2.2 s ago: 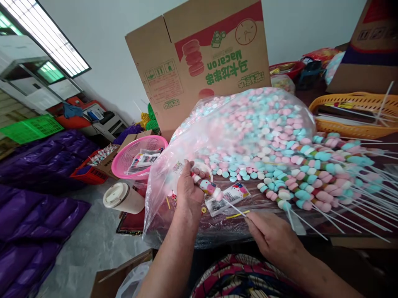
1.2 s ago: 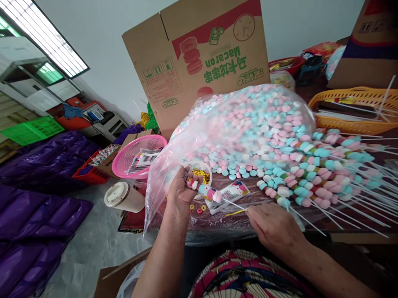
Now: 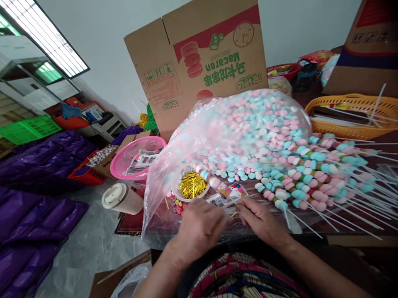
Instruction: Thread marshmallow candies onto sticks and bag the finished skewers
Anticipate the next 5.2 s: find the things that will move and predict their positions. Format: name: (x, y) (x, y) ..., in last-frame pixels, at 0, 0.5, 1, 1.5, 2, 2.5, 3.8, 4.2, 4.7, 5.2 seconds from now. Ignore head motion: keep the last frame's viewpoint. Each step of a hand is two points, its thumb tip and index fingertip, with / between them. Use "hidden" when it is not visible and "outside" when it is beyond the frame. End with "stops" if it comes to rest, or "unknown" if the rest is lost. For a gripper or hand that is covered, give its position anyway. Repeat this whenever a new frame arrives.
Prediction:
marshmallow skewer: (219, 186) (224, 210) (219, 237) (204, 258) (207, 249) (210, 242) (232, 188) (219, 203) (283, 198) hidden
printed clear candy sleeve: (218, 185) (224, 210) (219, 243) (203, 259) (207, 251) (210, 245) (233, 184) (218, 197) (282, 196) hidden
gold twist tie: (234, 214) (229, 217) (224, 219) (220, 222) (203, 223) (205, 219) hidden hidden hidden hidden
printed clear candy sleeve: hidden hidden hidden hidden hidden hidden hidden hidden (229, 197) (238, 195)
left hand: (228, 217)/(226, 212) (227, 222)/(226, 215) (225, 217)/(230, 227) (229, 248)/(224, 259) (208, 229)/(213, 231) (214, 225)/(218, 228) (206, 195)/(215, 189) (224, 205)/(238, 213) (267, 222)/(266, 230) (229, 190)/(232, 190)
right hand: (236, 207)/(240, 220) (237, 198)/(247, 210) (223, 213)/(231, 222) (226, 242)/(224, 240) (228, 214)/(227, 221) (226, 215)/(225, 222) (233, 203)/(231, 208) (224, 205)/(231, 219) (287, 211)/(282, 203) (327, 211)/(319, 206)

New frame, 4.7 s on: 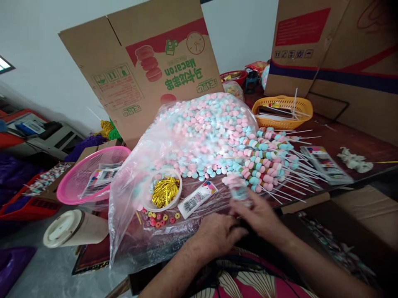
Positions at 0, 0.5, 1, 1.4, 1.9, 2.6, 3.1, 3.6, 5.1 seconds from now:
marshmallow skewer: hidden hidden hidden hidden (258, 166) (234, 199) (231, 205) (227, 210) (193, 200)
printed clear candy sleeve: (197, 199) (207, 196) (205, 195) (218, 199) (196, 200) (202, 201) (204, 201) hidden (178, 195)
left hand: (230, 215)/(231, 222) (199, 192)/(203, 191) (208, 206)/(206, 209) (211, 204)/(211, 209) (189, 203)/(194, 202) (193, 201)/(193, 204) (194, 201)/(193, 204) unknown
right hand: (242, 202)/(239, 195) (269, 194)/(265, 190) (210, 203)/(211, 205) (222, 190)/(232, 203) (273, 181)/(266, 176) (267, 203)/(255, 201) (260, 207)/(250, 210) (256, 211)/(251, 220) (212, 212)/(210, 216)

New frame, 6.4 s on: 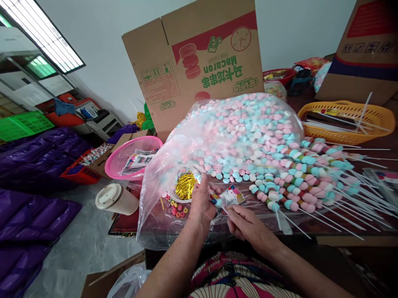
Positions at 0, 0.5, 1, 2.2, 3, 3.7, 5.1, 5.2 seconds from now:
marshmallow skewer: (210, 192) (209, 193) (215, 190) (233, 198) (222, 225) (228, 246) (170, 243) (170, 242)
printed clear candy sleeve: (209, 191) (208, 191) (215, 190) (233, 198) (221, 227) (228, 246) (171, 247) (170, 245)
left hand: (203, 170)/(209, 178) (216, 181)/(217, 192) (220, 178)/(225, 187) (229, 210)/(235, 200) (229, 209)/(233, 215) (227, 249)/(226, 252) (168, 223)/(172, 225) (169, 220)/(172, 222)
right hand: (226, 209)/(232, 225) (220, 216)/(222, 231) (227, 212)/(234, 229) unknown

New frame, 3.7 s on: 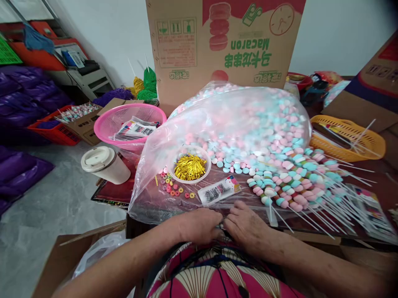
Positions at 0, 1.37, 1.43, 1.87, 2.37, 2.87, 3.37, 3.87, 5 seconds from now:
marshmallow skewer: (221, 228) (166, 217) (166, 217) (188, 198) (199, 204) (204, 198) (208, 215) (230, 182) (236, 189)
printed clear candy sleeve: (221, 228) (166, 221) (166, 220) (188, 200) (199, 205) (204, 200) (207, 218) (232, 180) (238, 188)
gold twist tie: hidden hidden hidden (209, 177) (204, 184) (208, 186) (215, 194) hidden hidden
left hand: (221, 231)/(219, 233) (167, 199)/(169, 202) (168, 195)/(169, 198) (191, 177)/(193, 179) unknown
right hand: (227, 227)/(228, 233) (188, 158)/(184, 162) (190, 160)/(183, 161) (209, 180)/(208, 186) (208, 186)/(198, 167) (212, 188)/(211, 173) (212, 200)/(214, 207) (238, 188)/(235, 194) (235, 200)/(231, 207)

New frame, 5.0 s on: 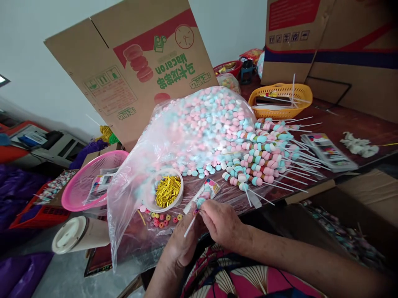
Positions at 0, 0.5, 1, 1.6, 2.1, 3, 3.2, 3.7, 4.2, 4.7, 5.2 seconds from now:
marshmallow skewer: (202, 201) (282, 174) hidden hidden hidden hidden hidden hidden hidden hidden hidden
printed clear candy sleeve: (203, 199) (282, 172) hidden hidden hidden hidden hidden hidden hidden hidden hidden
marshmallow skewer: hidden hidden hidden hidden hidden (236, 179) (237, 197) (245, 179) (236, 204) (231, 215) (233, 200)
printed clear candy sleeve: hidden (204, 197) (213, 192) (211, 195) (215, 204) (203, 199) (203, 200) (203, 199) (206, 202) (202, 205) (205, 194)
left hand: (197, 204)/(212, 207) (222, 200)/(221, 199) (207, 191)/(209, 186) (207, 188)/(211, 190) (213, 215)/(211, 219) (191, 210)/(197, 205) (189, 207)/(195, 203) (190, 206)/(196, 204) (196, 202)/(199, 199) (195, 194)/(197, 196) (191, 194)/(191, 200)
right hand: (204, 212)/(205, 220) (275, 190)/(273, 189) (253, 186)/(249, 175) (216, 184)/(216, 176) (218, 208)/(219, 209) (267, 188)/(257, 183) (274, 192)/(256, 191) (278, 191)/(263, 184) (264, 204)/(257, 207) (257, 218)/(258, 229) (255, 213)/(251, 223)

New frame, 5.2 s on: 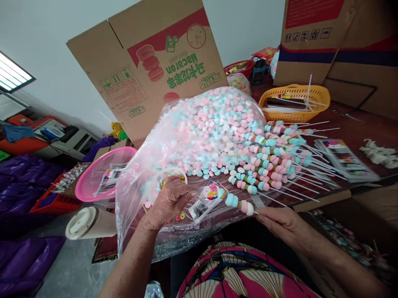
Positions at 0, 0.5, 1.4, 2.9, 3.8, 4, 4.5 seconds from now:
marshmallow skewer: (236, 203) (230, 215) (206, 195) (202, 196) (211, 184) (208, 188) (203, 208)
printed clear candy sleeve: (208, 195) (207, 207) (197, 188) (200, 194) (211, 184) (208, 188) (203, 208)
left hand: (195, 194)/(194, 200) (201, 196)/(204, 198) (197, 179)/(209, 182) (204, 183)/(210, 184) (226, 214)/(226, 211) (203, 210)/(195, 192) (206, 210)/(205, 212)
right hand: (259, 217)/(254, 227) (253, 224)/(254, 237) (220, 213)/(222, 226) (214, 211)/(218, 226) (223, 197)/(231, 210) (231, 198)/(246, 211) (214, 192)/(212, 194)

